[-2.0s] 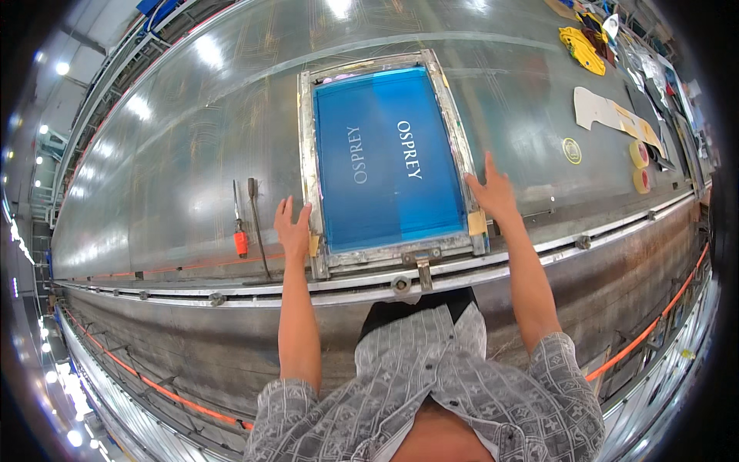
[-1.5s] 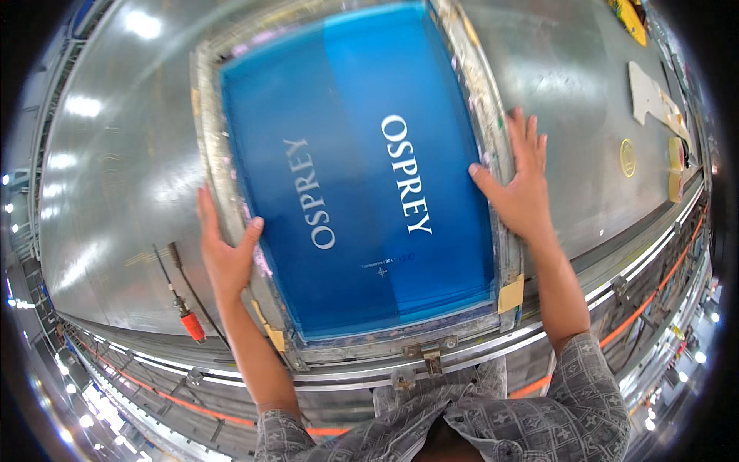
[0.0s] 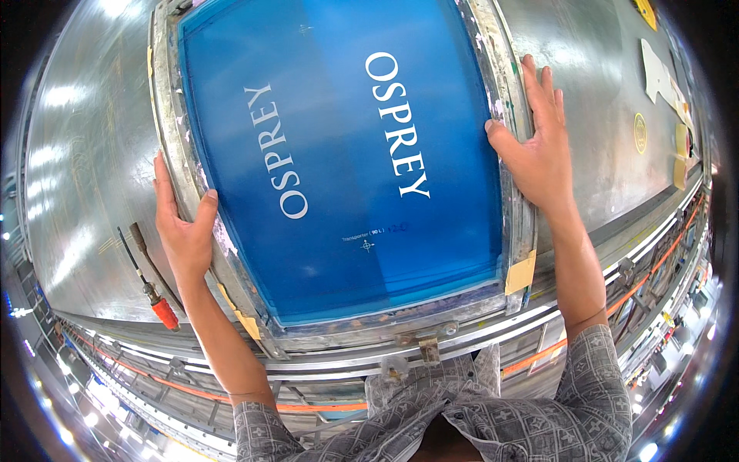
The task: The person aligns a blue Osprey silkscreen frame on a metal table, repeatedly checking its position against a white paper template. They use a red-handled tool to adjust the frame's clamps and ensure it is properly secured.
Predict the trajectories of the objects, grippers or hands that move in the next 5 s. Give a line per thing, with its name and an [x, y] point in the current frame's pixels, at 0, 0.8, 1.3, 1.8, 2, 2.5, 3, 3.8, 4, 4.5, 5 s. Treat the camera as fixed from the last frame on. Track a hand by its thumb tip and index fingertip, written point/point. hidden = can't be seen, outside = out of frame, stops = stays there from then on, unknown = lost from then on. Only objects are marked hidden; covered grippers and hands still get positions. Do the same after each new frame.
blue Osprey silkscreen frame: [344, 156] [346, 160] [341, 151] [338, 119] [333, 102] [328, 92] [325, 98] [327, 98] [325, 99] [328, 107] [333, 91]
left hand: [209, 191]/[163, 153] [428, 285]/[426, 218] [426, 274]/[427, 215] [447, 237]/[436, 162] [439, 151]/[417, 70] unknown
right hand: [494, 126]/[520, 63] [492, 129]/[530, 69] [489, 120]/[521, 58] [508, 131]/[535, 62] [509, 127]/[530, 53] [506, 118]/[524, 39] [503, 117]/[519, 38] [505, 123]/[525, 44] [503, 122]/[523, 44] [497, 122]/[519, 43] [510, 122]/[524, 41]

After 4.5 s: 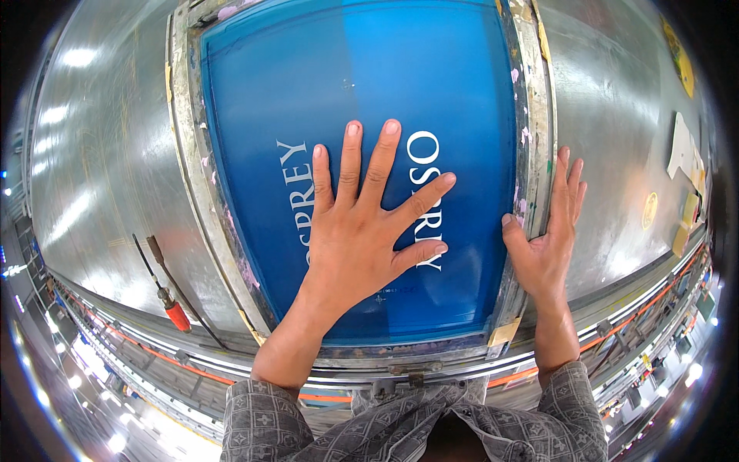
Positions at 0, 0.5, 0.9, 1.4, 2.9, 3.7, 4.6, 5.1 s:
blue Osprey silkscreen frame: [363, 171] [373, 162] [367, 166] [368, 159] [372, 191] [373, 206] [367, 206] [610, 195]
right hand: [516, 221]/[561, 152] [527, 222]/[566, 149] [528, 231]/[563, 153] [524, 228]/[564, 149] [522, 222]/[560, 160] [517, 226]/[558, 171] [514, 225]/[558, 167] unknown

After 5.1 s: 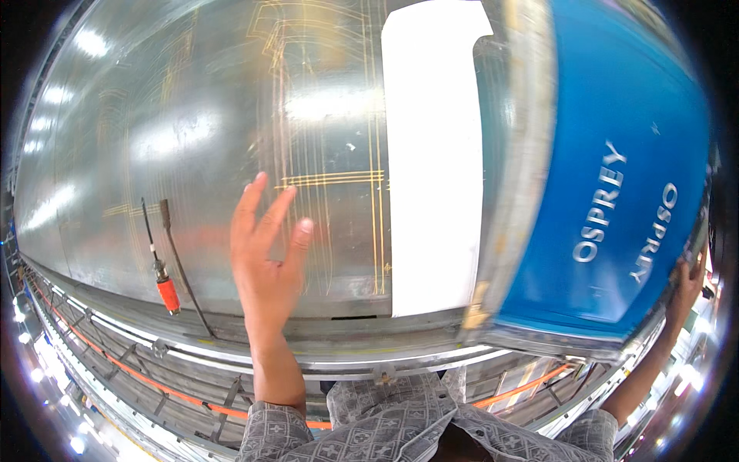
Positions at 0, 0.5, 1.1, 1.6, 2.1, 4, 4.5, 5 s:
blue Osprey silkscreen frame: [612, 191] [609, 208] [596, 202] [591, 203] [589, 203] [447, 156] [464, 143] [452, 135]
white paper template: [434, 162] [434, 162] [434, 162] [422, 144] [422, 143] hidden hidden hidden
left hand: [306, 221]/[291, 190] [411, 184]/[415, 157] [405, 127]/[415, 115] [426, 112]/[420, 105] [431, 102]/[424, 99] [323, 197]/[279, 173] [312, 203]/[272, 154] [303, 208]/[270, 152]
right hand: [681, 260]/[696, 242] [658, 255]/[669, 243] [645, 242]/[652, 231] [635, 235]/[641, 227] [634, 234]/[640, 226] [553, 172]/[569, 135] [551, 177]/[580, 132] [548, 176]/[571, 126]

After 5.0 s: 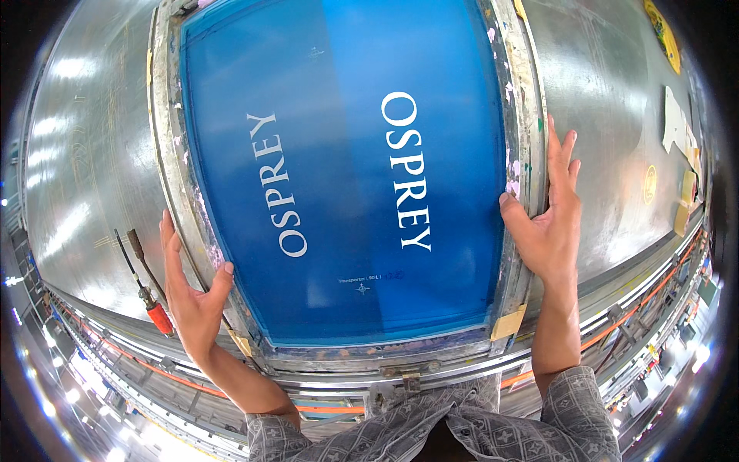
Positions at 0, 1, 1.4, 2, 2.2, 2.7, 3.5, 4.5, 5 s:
blue Osprey silkscreen frame: [346, 173] [355, 176] [348, 193] [339, 200] [338, 194] [340, 145] [331, 195] [316, 402] [328, 313]
left hand: [222, 267]/[178, 222] [224, 272]/[180, 221] [223, 273]/[177, 227] [218, 275]/[170, 230] [218, 281]/[168, 235] [451, 251]/[439, 163] [462, 277]/[459, 191] [405, 448]/[416, 420] unknown
right hand: [515, 198]/[544, 120] [517, 202]/[551, 126] [511, 205]/[547, 129] [508, 207]/[550, 131] [513, 214]/[556, 136] [521, 205]/[565, 120] [527, 225]/[597, 150] unknown

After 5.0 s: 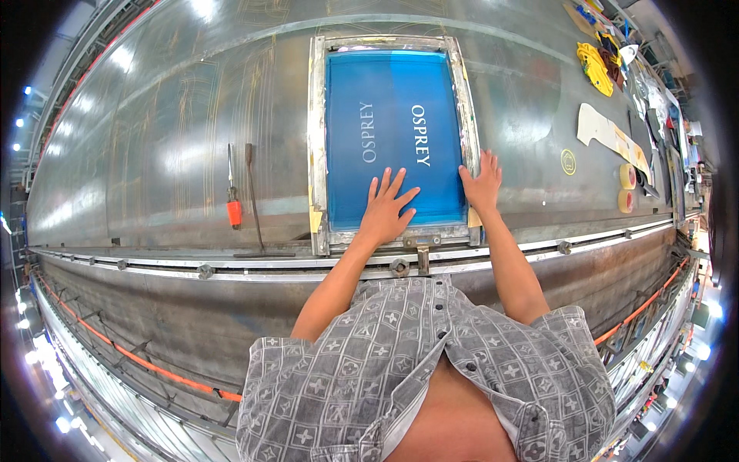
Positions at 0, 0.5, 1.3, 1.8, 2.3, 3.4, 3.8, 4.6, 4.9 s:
blue Osprey silkscreen frame: [393, 139] [395, 137] [400, 135] [387, 139] [378, 141] [418, 142] stops
dark metal T-handle socket wrench: [253, 199] [253, 199] [253, 199] [253, 199] [253, 199] [406, 193] [515, 218] [498, 208] [496, 214]

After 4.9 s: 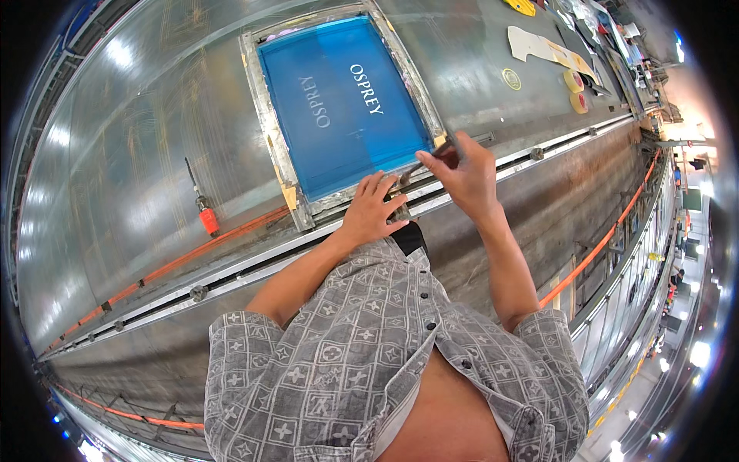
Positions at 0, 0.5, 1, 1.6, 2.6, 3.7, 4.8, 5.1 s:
dark metal T-handle socket wrench: [439, 154] [447, 159] [454, 162] [417, 161] [428, 142] [385, 204] [323, 185] [327, 176]
right hand: [429, 156]/[432, 147] [441, 160]/[435, 155] [430, 167]/[427, 168] [409, 179]/[397, 171] [405, 180]/[395, 160] [357, 260]/[357, 242] [358, 227]/[360, 208] [359, 230]/[363, 212]

